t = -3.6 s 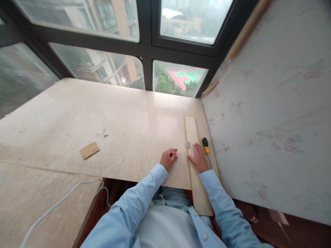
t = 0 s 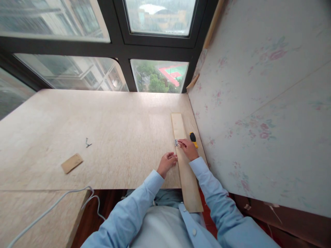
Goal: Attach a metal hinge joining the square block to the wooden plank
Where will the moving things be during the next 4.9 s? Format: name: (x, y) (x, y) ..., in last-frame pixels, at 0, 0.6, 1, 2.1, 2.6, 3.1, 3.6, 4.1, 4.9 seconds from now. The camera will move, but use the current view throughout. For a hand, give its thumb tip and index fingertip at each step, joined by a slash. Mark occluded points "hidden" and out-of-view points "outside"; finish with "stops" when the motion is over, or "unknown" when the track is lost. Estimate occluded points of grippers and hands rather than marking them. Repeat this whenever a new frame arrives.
left hand: (179, 158)/(175, 154) (178, 156)/(175, 154) (178, 156)/(176, 153) (178, 140)/(178, 145) (178, 142)/(177, 144) stops
right hand: (179, 142)/(176, 142) (178, 144)/(176, 145) (178, 144)/(177, 142) (178, 155)/(184, 143) (177, 157)/(183, 145) (177, 158)/(181, 145) (176, 157)/(178, 146) (176, 156)/(177, 145) (185, 154)/(191, 142)

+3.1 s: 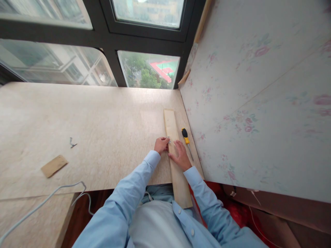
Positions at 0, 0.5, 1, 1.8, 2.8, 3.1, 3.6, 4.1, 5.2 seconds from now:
yellow and black screwdriver: (186, 138) (186, 138) (186, 138) (186, 138) (188, 133) (188, 134) (182, 133) stops
right hand: (169, 154)/(173, 141) (168, 153)/(170, 143) (168, 152)/(170, 142) (177, 150)/(182, 138) (187, 137)/(188, 132) (183, 138)/(189, 131) (178, 136)/(182, 129) (178, 137)/(181, 131) (175, 137)/(181, 129)

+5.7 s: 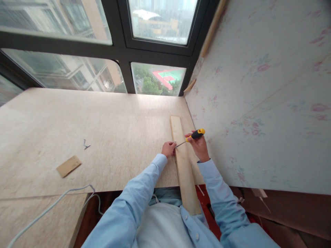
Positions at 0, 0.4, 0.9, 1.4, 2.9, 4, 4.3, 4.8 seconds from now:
right hand: (188, 137)/(192, 132) (184, 139)/(191, 130) (185, 138)/(193, 128) (186, 140)/(193, 128) (182, 141)/(186, 133) (182, 140)/(188, 136) (185, 142)/(188, 139) (185, 142)/(186, 135)

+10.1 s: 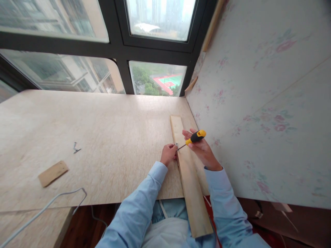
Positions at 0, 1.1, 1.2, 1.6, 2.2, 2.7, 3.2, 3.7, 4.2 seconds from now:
right hand: (189, 144)/(190, 130) (184, 139)/(193, 134) (189, 140)/(194, 131) (184, 140)/(194, 136) (183, 141)/(192, 137) (184, 141)/(193, 136) (185, 142)/(190, 136) (191, 138)/(198, 138) (191, 146)/(194, 146)

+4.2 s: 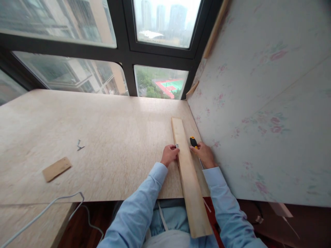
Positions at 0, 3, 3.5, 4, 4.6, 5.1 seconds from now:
small metal screw: hidden (117, 138) (177, 142) (178, 143) stops
right hand: (191, 147)/(195, 148) (118, 142)/(121, 138) (178, 142)/(178, 139) (179, 143)/(176, 142) (180, 143)/(176, 143) (184, 141)/(183, 141)

